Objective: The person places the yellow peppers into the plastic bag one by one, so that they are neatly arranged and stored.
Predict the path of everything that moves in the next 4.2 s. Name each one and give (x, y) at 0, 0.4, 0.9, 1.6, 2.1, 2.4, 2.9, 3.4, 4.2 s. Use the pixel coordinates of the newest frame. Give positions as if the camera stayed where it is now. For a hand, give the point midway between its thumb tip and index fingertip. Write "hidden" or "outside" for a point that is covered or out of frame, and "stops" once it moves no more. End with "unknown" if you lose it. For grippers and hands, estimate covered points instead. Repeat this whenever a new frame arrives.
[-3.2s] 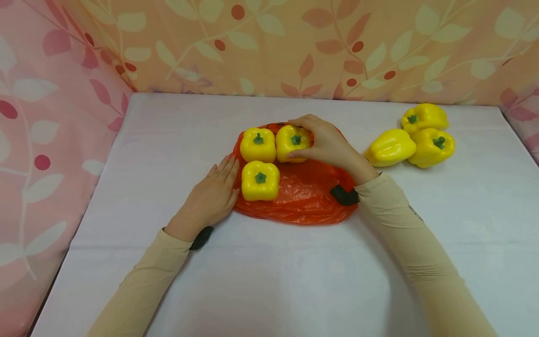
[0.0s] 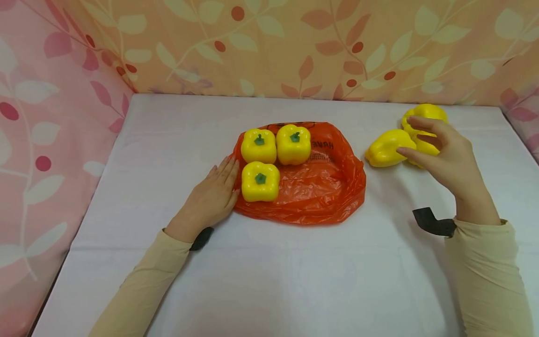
yellow bell pepper: (425, 150) (425, 150) (425, 150) (425, 150) (432, 148) (433, 148) (433, 147) (441, 142) (448, 132)
right hand: (406, 133) (425, 133) (444, 129) (446, 136) (441, 137) (442, 137) (442, 137) (451, 132) (460, 124)

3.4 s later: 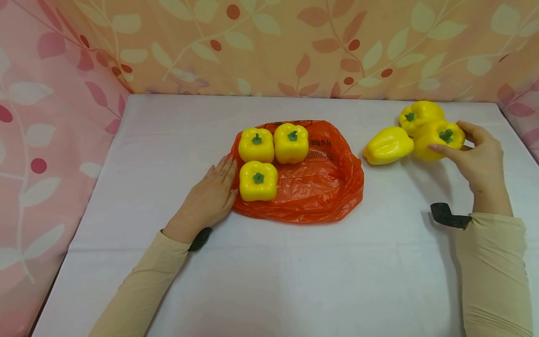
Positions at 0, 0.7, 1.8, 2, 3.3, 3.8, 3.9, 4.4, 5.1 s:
yellow bell pepper: (438, 139) (444, 129) (408, 134) (400, 138) (326, 164) (306, 173) (305, 173) (298, 178) (296, 180)
right hand: (448, 129) (456, 121) (416, 130) (407, 133) (328, 163) (307, 172) (305, 173) (298, 178) (296, 179)

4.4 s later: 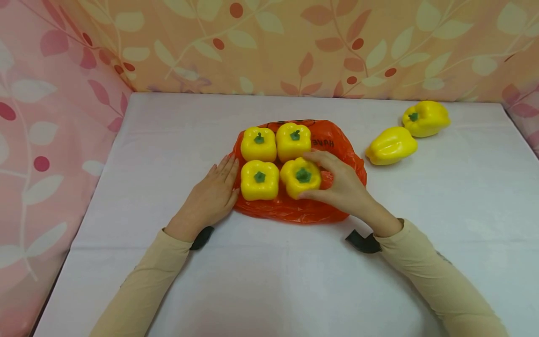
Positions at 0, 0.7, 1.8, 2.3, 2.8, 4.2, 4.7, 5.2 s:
right hand: (300, 177) (298, 179) (302, 178) (310, 170) (331, 160) (415, 126) (425, 130) (417, 136)

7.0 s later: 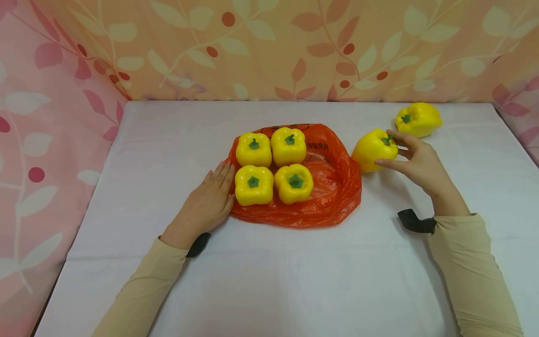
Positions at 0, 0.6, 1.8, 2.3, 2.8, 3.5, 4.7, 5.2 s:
yellow bell pepper: (375, 150) (371, 138) (332, 141) (326, 147) stops
right hand: (383, 144) (381, 134) (336, 137) (328, 144) (326, 147) (327, 146) (339, 141) (361, 132)

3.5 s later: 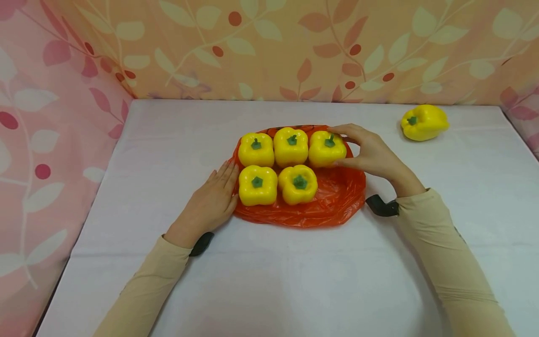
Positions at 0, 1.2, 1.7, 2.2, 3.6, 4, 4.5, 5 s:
right hand: (330, 147) (342, 142) (365, 133) (390, 127) (434, 112) (429, 113) (435, 111) (440, 109)

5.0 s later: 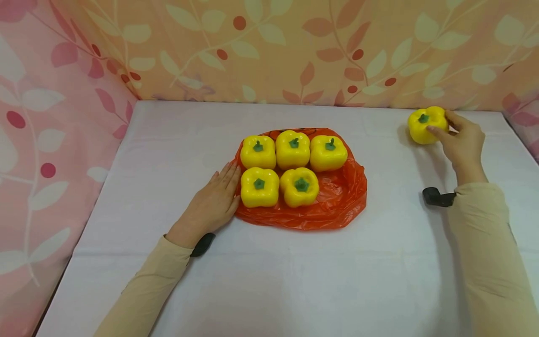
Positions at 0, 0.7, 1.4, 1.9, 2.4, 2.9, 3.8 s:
yellow bell pepper: (428, 124) (400, 135) (390, 136) (390, 146) (363, 171) (330, 189) (334, 187)
right hand: (442, 113) (417, 127) (408, 131) (411, 142) (381, 167) (347, 185) (342, 187)

